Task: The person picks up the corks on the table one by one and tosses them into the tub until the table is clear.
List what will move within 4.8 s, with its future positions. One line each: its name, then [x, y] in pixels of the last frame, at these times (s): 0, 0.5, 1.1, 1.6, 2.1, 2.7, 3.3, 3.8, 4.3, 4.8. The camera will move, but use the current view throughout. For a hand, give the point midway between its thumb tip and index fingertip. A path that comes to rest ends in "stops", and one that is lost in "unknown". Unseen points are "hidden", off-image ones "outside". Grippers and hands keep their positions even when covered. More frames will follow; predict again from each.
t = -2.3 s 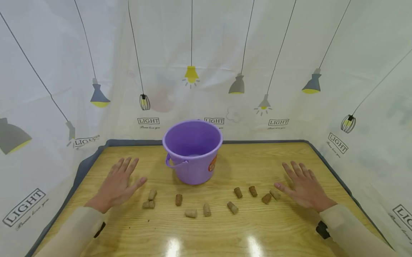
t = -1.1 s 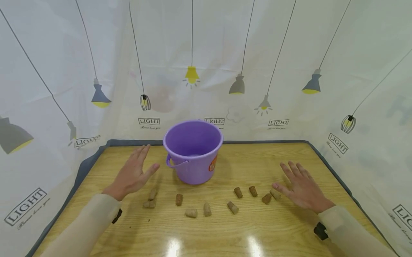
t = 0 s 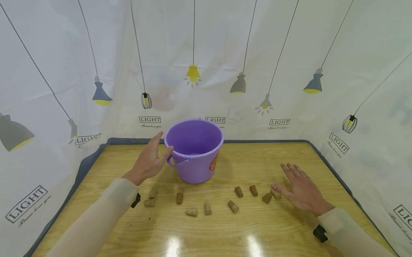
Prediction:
light tan cork: [276, 194] [276, 194] [276, 194] [276, 194] [276, 193] [276, 193] [277, 188] [273, 181] [267, 175] [259, 167]
right hand: [274, 172] [274, 174] [272, 177] [272, 182] [273, 191] [273, 193] [274, 188] [271, 182] [265, 176] [257, 168]

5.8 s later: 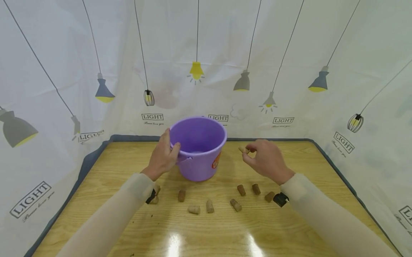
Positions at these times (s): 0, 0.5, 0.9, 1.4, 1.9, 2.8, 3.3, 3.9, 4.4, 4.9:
light tan cork: [244, 150] [238, 143] [232, 138] [225, 134] [218, 132] [210, 136] hidden hidden hidden hidden
right hand: [243, 152] [237, 145] [233, 141] [224, 138] [219, 137] [211, 140] [212, 136] [222, 137] [230, 139] [235, 143]

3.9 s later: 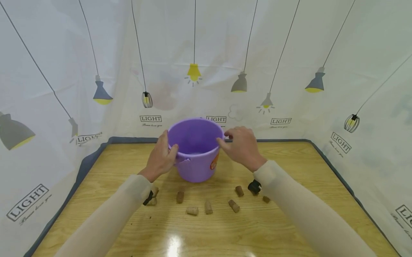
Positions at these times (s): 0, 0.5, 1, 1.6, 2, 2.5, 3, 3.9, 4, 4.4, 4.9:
right hand: [220, 138] [228, 140] [233, 144] [241, 149] [245, 152] [250, 160] [253, 168] [253, 179] [253, 180] [255, 186] [257, 186]

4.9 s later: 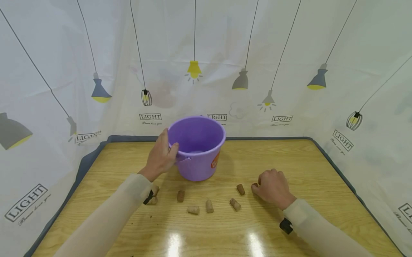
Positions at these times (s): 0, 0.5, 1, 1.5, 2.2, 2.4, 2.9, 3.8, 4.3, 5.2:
dark brown cork: [255, 186] [255, 186] [255, 185] [255, 179] [249, 164] [248, 160] [243, 153] [231, 140] [226, 136] [214, 133]
right hand: [258, 184] [257, 185] [257, 184] [255, 181] [247, 164] [246, 161] [241, 153] [230, 143] [224, 138] [216, 138]

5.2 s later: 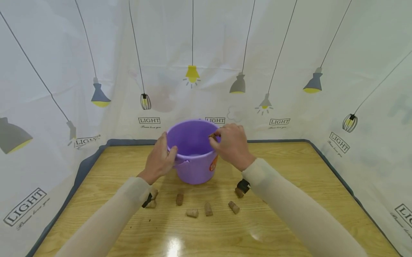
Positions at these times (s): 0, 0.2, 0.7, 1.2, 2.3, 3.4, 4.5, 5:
right hand: [214, 141] [211, 140] [207, 142] [207, 140] [215, 141] [226, 146] [236, 155] [240, 156]

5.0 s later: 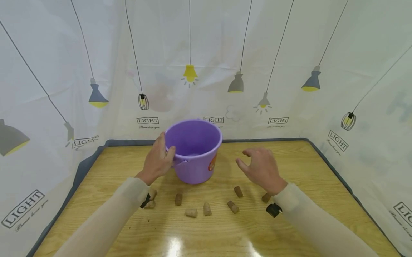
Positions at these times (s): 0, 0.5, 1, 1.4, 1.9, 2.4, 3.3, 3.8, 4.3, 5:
brown cork: [267, 198] [267, 198] [267, 198] [267, 198] [267, 198] [267, 198] [267, 198] [266, 195] [266, 194] [259, 183]
right hand: [238, 156] [241, 159] [247, 162] [252, 164] [255, 172] [259, 180] [266, 193] [267, 196] [267, 195] [255, 184]

